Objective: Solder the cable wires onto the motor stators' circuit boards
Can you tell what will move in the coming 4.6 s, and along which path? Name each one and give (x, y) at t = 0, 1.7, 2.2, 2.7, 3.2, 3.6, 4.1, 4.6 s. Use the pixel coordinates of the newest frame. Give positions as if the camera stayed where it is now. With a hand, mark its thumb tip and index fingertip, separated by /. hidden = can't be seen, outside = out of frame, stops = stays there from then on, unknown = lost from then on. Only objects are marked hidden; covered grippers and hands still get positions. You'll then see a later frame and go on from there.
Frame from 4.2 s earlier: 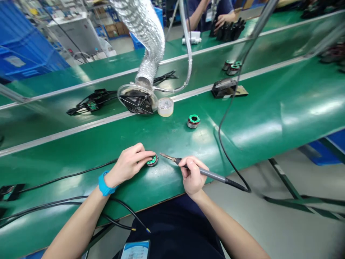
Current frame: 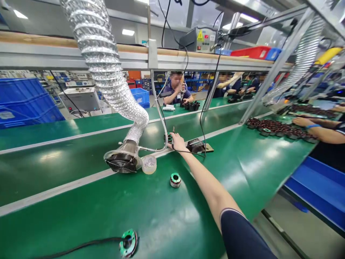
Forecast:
gray soldering iron: (177, 141) (188, 171) (193, 188) (159, 255) (147, 242) (143, 246) (178, 257) (173, 258)
stator with green circuit board: (169, 139) (176, 166) stops
black cable with plastic housing: (75, 248) (75, 248) (75, 248) (27, 254) (30, 252) (28, 255) (24, 258) (25, 256)
right hand: (167, 143)/(170, 134) (178, 171)/(177, 165) (182, 180)/(178, 176) (147, 243)/(140, 235) (134, 234)/(130, 223) (135, 238)/(129, 229) (161, 239)/(150, 253) (156, 242)/outside

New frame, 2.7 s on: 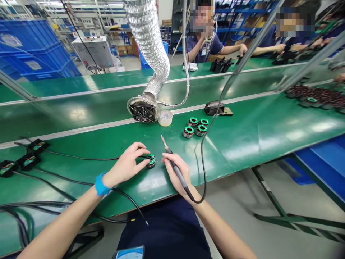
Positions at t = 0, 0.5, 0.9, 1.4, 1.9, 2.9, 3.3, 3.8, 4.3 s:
gray soldering iron: (175, 167) (166, 162) (163, 163) (189, 170) (186, 170) (185, 166) stops
stator with green circuit board: (150, 160) (150, 161) (151, 160) (151, 161) (152, 161) (153, 159) (155, 159) (156, 158) (157, 158)
black cable with plastic housing: (89, 159) (90, 158) (91, 158) (91, 158) (93, 157) (95, 156) (96, 157) stops
left hand: (148, 159)/(149, 156) (149, 156)/(149, 159) (151, 156)/(150, 159) (150, 159)/(149, 164) stops
right hand: (166, 161)/(162, 155) (156, 157)/(154, 149) (157, 159)/(154, 152) (178, 160)/(169, 166) (173, 161)/(166, 170) (173, 157)/(166, 166) stops

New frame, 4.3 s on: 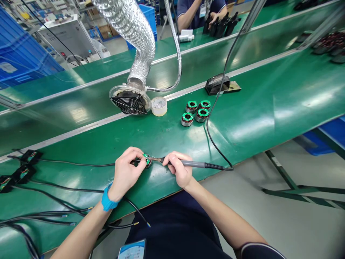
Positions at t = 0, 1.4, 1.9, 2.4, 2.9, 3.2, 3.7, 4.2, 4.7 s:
gray soldering iron: (186, 163) (188, 126) (190, 124) (188, 127) (181, 133) (173, 152) (168, 158) (163, 163) (168, 158)
stator with green circuit board: (147, 160) (135, 162) (121, 159) (90, 105) (56, 114) stops
stator with green circuit board: (187, 119) (184, 119) (185, 118) (182, 121) (173, 129) (163, 150) (155, 154) (151, 156) (153, 156)
black cable with plastic housing: (84, 165) (77, 166) (67, 169) (63, 154) (60, 160) stops
black cable with plastic housing: (84, 189) (84, 189) (84, 189) (84, 189) (80, 194) (80, 188) (78, 186) (74, 184) (77, 184)
left hand: (144, 157)/(145, 163) (144, 158)/(144, 163) (145, 159)/(142, 150) (105, 109)/(96, 101) (135, 199)/(132, 198) (145, 160)/(145, 159) (150, 156)/(150, 159) (146, 160)/(144, 167) (146, 156)/(146, 161)
right hand: (171, 154)/(164, 166) (184, 124)/(179, 116) (183, 123)/(180, 113) (178, 124)/(179, 114) (171, 131)/(171, 124) (162, 153)/(160, 143) (156, 161)/(154, 147) (150, 162)/(151, 159) (152, 163)/(153, 149)

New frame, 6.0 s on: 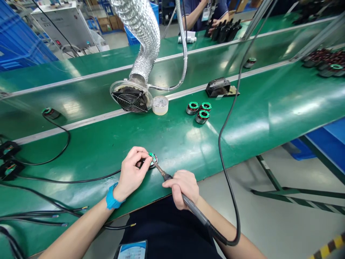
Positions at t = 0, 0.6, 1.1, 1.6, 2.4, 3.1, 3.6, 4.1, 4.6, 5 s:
gray soldering iron: (184, 197) (192, 180) (198, 176) (195, 174) (198, 167) (203, 127) (189, 142) (191, 141) (184, 148) (185, 149)
stator with green circuit board: (152, 160) (153, 160) (154, 160) (155, 160) (158, 161) (141, 165) (72, 99) (32, 111) stops
stator with green circuit board: (203, 117) (203, 117) (203, 117) (203, 117) (203, 117) (197, 124) (183, 143) (184, 141) (176, 147) (175, 147)
black cable with plastic housing: (78, 181) (79, 180) (80, 180) (80, 179) (81, 178) (60, 187) (40, 183) (48, 158) (50, 165) (50, 165)
black cable with plastic housing: (57, 204) (57, 204) (57, 204) (57, 204) (57, 204) (57, 204) (57, 204) (57, 204) (75, 178) (62, 170)
left hand: (151, 157)/(151, 162) (151, 157)/(151, 162) (150, 157)/(151, 162) (152, 157)/(151, 162) (151, 156)/(151, 162) (158, 164)/(155, 148) (100, 103)/(91, 102) (81, 137)/(84, 135) (61, 173)/(67, 174) (133, 171)/(134, 170)
right hand: (176, 182)/(165, 186) (183, 166)/(170, 174) (192, 162)/(177, 168) (188, 160)/(174, 168) (191, 154)/(176, 156) (195, 125)/(193, 116) (178, 145)/(180, 131) (177, 145)/(183, 132) (171, 148)/(174, 137) (174, 149)/(175, 140)

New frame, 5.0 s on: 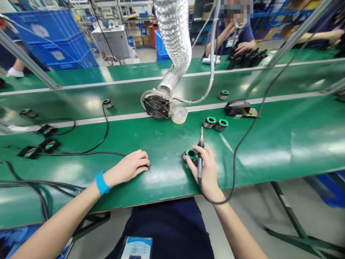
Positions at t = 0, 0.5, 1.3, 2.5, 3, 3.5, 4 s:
gray soldering iron: (201, 158) (181, 165) (172, 166) (204, 180) (202, 177) (204, 175) (201, 173)
stator with green circuit board: (191, 155) (173, 161) (166, 163) (163, 163) stops
black cable with plastic housing: (97, 153) (95, 165) (94, 162) stops
left hand: (148, 168)/(148, 168) (165, 164)/(164, 167) (159, 160)/(158, 167) (162, 162)/(160, 168) stops
right hand: (189, 156)/(192, 148) (170, 165)/(170, 153) (161, 165)/(165, 154) (195, 169)/(184, 176) (191, 167)/(181, 175) (198, 166)/(188, 173) (193, 163)/(183, 171)

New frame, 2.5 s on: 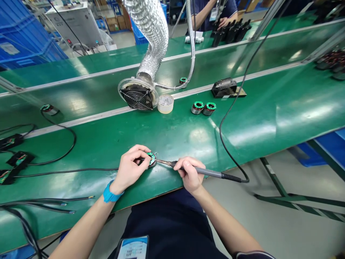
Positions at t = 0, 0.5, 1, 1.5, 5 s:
gray soldering iron: (194, 170) (191, 168) (194, 164) (191, 163) hidden
stator with green circuit board: (151, 159) (151, 157) (153, 157) (153, 156) (16, 70)
black cable with plastic housing: (31, 128) (31, 128) (31, 128) (31, 128) outside
black cable with plastic housing: (73, 170) (75, 170) (76, 169) (76, 169) (84, 109)
left hand: (150, 157)/(149, 164) (149, 157)/(150, 163) (149, 158)/(150, 164) (150, 158)/(150, 163) (9, 135)/(3, 146)

